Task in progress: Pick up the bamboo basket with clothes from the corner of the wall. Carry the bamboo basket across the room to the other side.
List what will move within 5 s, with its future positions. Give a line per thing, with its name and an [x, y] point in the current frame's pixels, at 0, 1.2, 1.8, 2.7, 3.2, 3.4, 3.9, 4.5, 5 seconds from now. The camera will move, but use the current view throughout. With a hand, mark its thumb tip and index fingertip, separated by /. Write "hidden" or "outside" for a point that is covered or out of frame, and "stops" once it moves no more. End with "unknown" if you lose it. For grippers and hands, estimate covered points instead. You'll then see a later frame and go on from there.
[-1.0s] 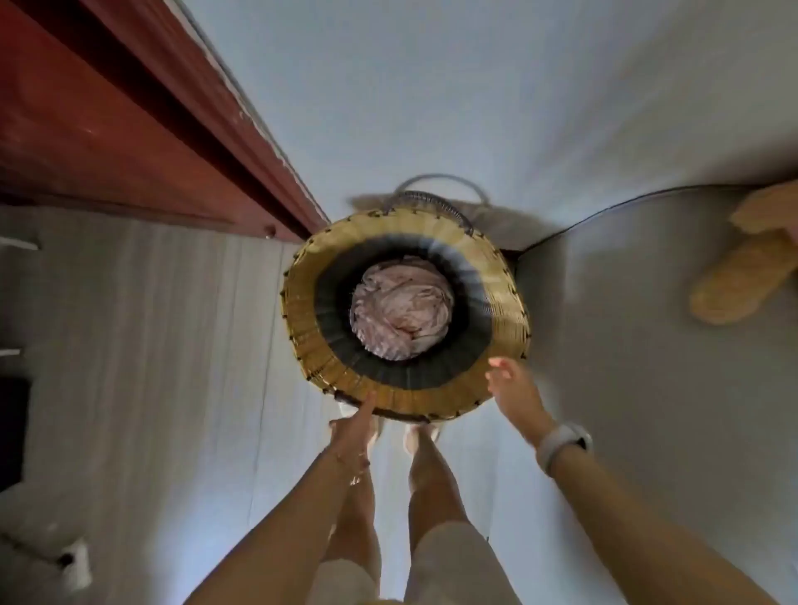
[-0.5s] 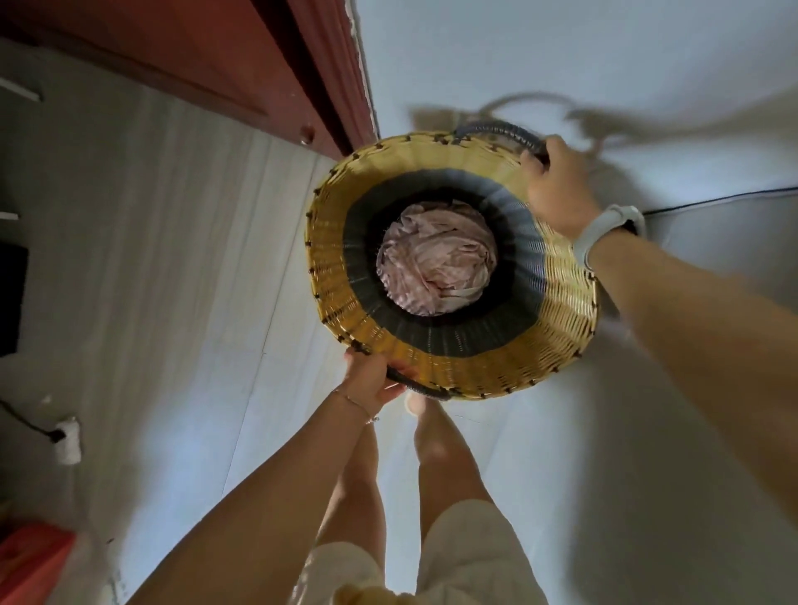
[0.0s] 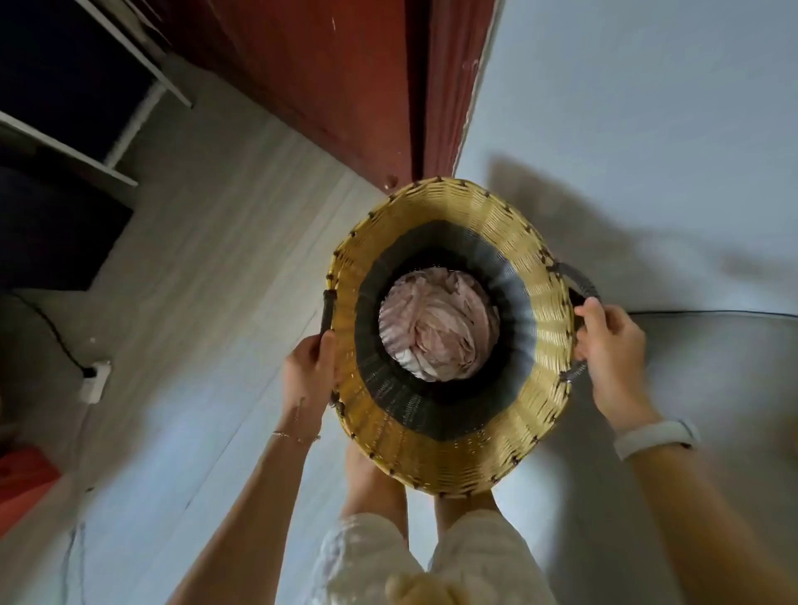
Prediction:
woven bamboo basket with pink clothes: [446, 334] outside outside outside outside outside outside outside outside
left hand: [326, 331]/[340, 351] outside outside outside outside outside outside outside outside
right hand: [584, 298]/[574, 318] outside outside outside outside outside outside outside outside

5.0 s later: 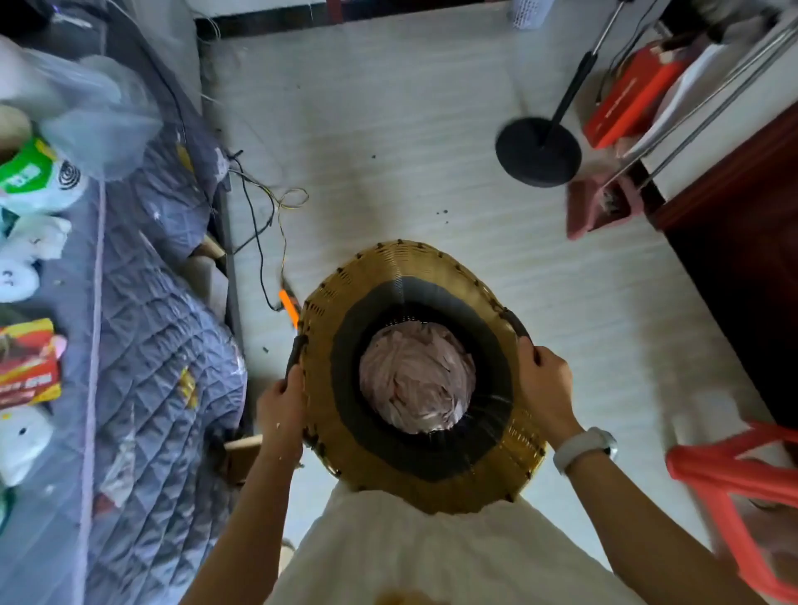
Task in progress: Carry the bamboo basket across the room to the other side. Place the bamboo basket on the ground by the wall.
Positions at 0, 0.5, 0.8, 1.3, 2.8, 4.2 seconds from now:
woven bamboo basket with pink clothes: [418, 377] [349, 153] [332, 79] outside outside outside
left hand: [298, 366]/[311, 388] [260, 144]/[276, 162] [260, 72]/[272, 82] outside outside outside
right hand: [523, 336]/[527, 374] [447, 124]/[443, 147] [424, 58]/[419, 74] outside outside outside

